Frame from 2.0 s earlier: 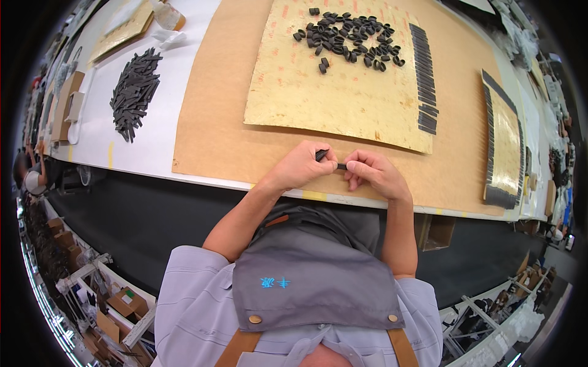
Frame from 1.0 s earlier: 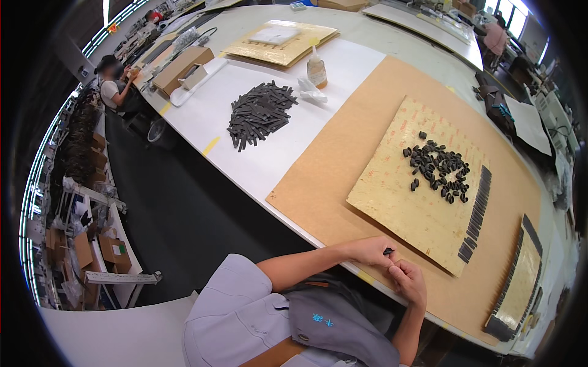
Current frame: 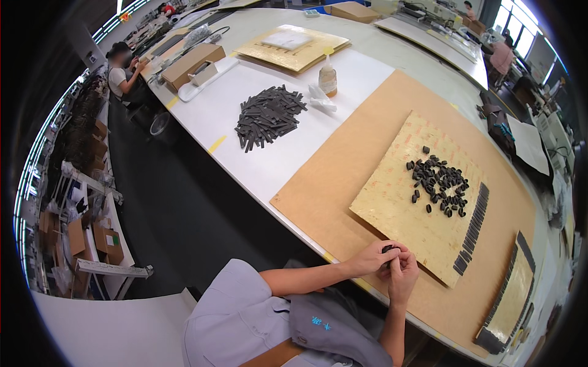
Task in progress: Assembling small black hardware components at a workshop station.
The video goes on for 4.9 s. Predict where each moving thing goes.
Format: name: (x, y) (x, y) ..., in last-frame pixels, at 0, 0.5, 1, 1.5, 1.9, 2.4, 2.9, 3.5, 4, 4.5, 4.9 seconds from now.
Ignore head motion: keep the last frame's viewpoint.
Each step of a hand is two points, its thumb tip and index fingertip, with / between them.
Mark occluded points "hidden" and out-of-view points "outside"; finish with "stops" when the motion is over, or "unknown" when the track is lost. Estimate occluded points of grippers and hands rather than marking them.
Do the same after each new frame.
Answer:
bunch of black strips: (387, 249) (385, 248) (387, 253) (388, 255) (385, 257) (383, 254) (382, 254) (382, 253) (383, 254) (389, 261) (390, 262)
small black loop: hidden (404, 254) (400, 268) (398, 271) (393, 270) (396, 272) (392, 269) (391, 267) (392, 267) (394, 274) (394, 275)
left hand: (399, 251)/(406, 251) (399, 252)/(399, 260) (399, 267)/(395, 265) (396, 270)/(392, 267) (391, 269)/(387, 267) (389, 267)/(384, 268) (388, 266)/(383, 267) (388, 266)/(382, 266) (388, 267)/(383, 267) (391, 271)/(388, 272) (390, 271)/(387, 270)
right hand: (396, 254)/(394, 257) (409, 259)/(409, 258) (402, 266)/(402, 264) (400, 269)/(400, 267) (396, 271)/(395, 269) (397, 274)/(396, 270) (397, 273)/(395, 271) (395, 269)/(396, 269) (394, 269)/(396, 269) (396, 272)/(398, 274) (395, 274)/(391, 283)

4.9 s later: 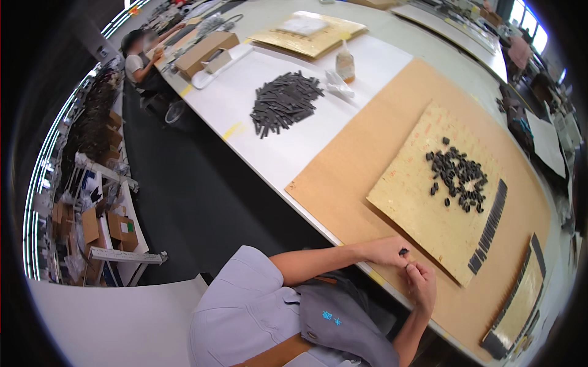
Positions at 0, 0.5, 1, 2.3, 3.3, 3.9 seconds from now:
bunch of black strips: (403, 252) (393, 244) (390, 239) (395, 241) (392, 245) (391, 246)
small black loop: (407, 266) (408, 259) (435, 223) (434, 190) stops
small black loop: hidden hidden hidden (413, 249) (403, 262) (401, 261)
left hand: (403, 261)/(401, 260) (402, 261)/(404, 256) (405, 235)/(409, 242) (408, 245)/(406, 251) (402, 263)/(396, 261) (401, 260)/(396, 261)
right hand: (408, 264)/(404, 274) (413, 259)/(406, 268) (431, 233)/(429, 239) (418, 254)/(418, 253) (407, 262)/(406, 262) (407, 262)/(406, 262)

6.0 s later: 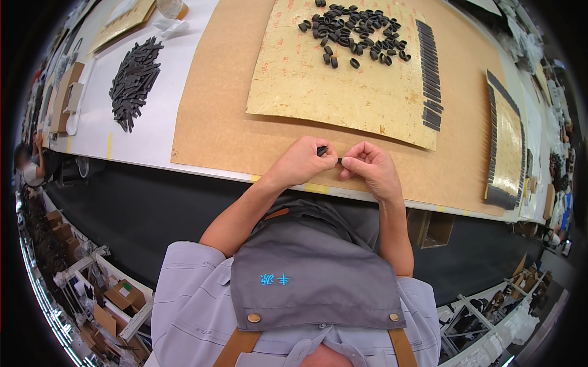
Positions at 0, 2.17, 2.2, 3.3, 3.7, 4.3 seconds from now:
bunch of black strips: (322, 150) (311, 143) (313, 144) (314, 147) (315, 148) (319, 149)
small black loop: (340, 161) (354, 70) stops
left hand: (335, 159)/(329, 164) (319, 123)/(334, 117) (323, 124)/(338, 118) (337, 155)/(334, 157) (335, 157)/(330, 164) (336, 158)/(330, 163)
right hand: (346, 159)/(349, 157) (328, 143)/(332, 144) (325, 144)/(329, 145) (348, 154)/(348, 153) (345, 162)/(344, 159) (351, 162)/(350, 159)

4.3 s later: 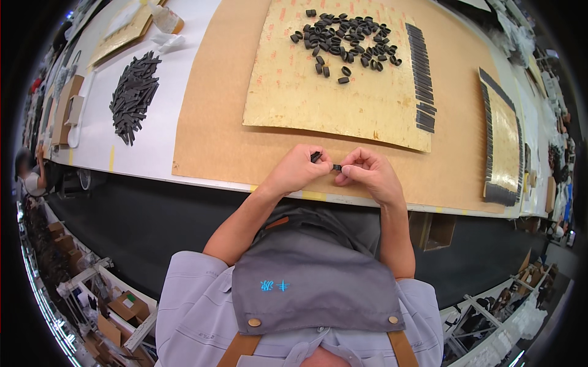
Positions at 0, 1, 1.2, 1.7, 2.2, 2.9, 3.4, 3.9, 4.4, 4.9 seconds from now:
bunch of black strips: (315, 157) (317, 158) (316, 159) (315, 159) (309, 162) (294, 157) (313, 155) (320, 148) (306, 153) (315, 158)
small black loop: (337, 168) (335, 169) (332, 171) (337, 171) (332, 167) (342, 102) (341, 74) stops
small black loop: hidden hidden hidden hidden hidden hidden hidden (347, 150) (333, 161) (343, 169)
left hand: (332, 165)/(326, 170) (332, 167)/(328, 170) (330, 169)/(326, 172) (330, 168)/(327, 171) (330, 173)/(331, 165) (308, 143)/(320, 144) (330, 145)/(343, 138) (338, 146)/(343, 150) (330, 164)/(326, 163) (332, 166)/(327, 170)
right hand: (346, 168)/(345, 166) (341, 167)/(344, 163) (338, 168)/(340, 164) (344, 166)/(340, 176) (340, 166)/(340, 180) (347, 122)/(351, 134) (323, 155)/(324, 154) (353, 147)/(354, 147) (337, 160)/(337, 159) (350, 171)/(347, 163)

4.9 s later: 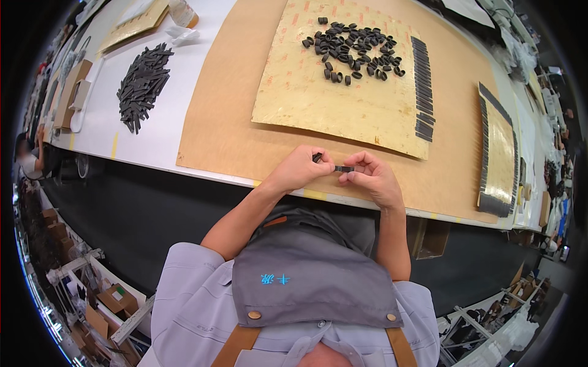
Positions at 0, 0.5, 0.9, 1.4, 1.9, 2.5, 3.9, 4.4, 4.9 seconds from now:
bunch of black strips: (317, 157) (318, 156) (318, 157) (319, 156) (318, 158) (308, 158) (310, 168) (305, 150) (308, 152)
small black loop: (344, 169) (337, 170) (336, 168) (335, 168) (339, 171) (334, 164) (331, 168) (377, 86) (377, 86)
left hand: (333, 165)/(328, 169) (332, 166)/(328, 170) (331, 167)/(327, 171) (332, 166)/(328, 170) (331, 168)/(327, 172) (326, 168)/(327, 164) (328, 172)/(330, 168) (317, 130)/(333, 124) (319, 137)/(333, 139)
right hand: (351, 170)/(348, 163) (346, 170)/(344, 169) (343, 167)/(345, 165) (342, 167)/(344, 165) (347, 162)/(344, 165) (335, 167)/(332, 177) (337, 170)/(338, 183) (332, 148)/(334, 149) (344, 147)/(344, 148)

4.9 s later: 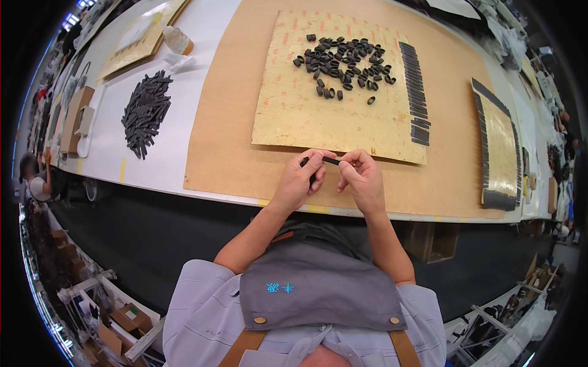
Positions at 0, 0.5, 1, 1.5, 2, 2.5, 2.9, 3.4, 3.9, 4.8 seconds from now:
small black loop: (332, 161) (335, 173) (334, 179) stops
left hand: (318, 154)/(331, 155) (331, 166)/(331, 170) (332, 179)/(328, 181) (330, 178)/(329, 183) (332, 179)/(329, 182) (331, 180)/(328, 183) (330, 180)/(327, 183) (330, 181)/(327, 184) (330, 182)/(327, 185) (330, 183)/(332, 177)
right hand: (342, 162)/(342, 163) (340, 171)/(338, 170) (338, 177)/(339, 176) (339, 181)/(340, 179) (349, 184)/(345, 179) (343, 182)/(343, 180) (341, 179)/(343, 177) (340, 180)/(343, 178) (337, 181)/(341, 179) (343, 175)/(340, 191)

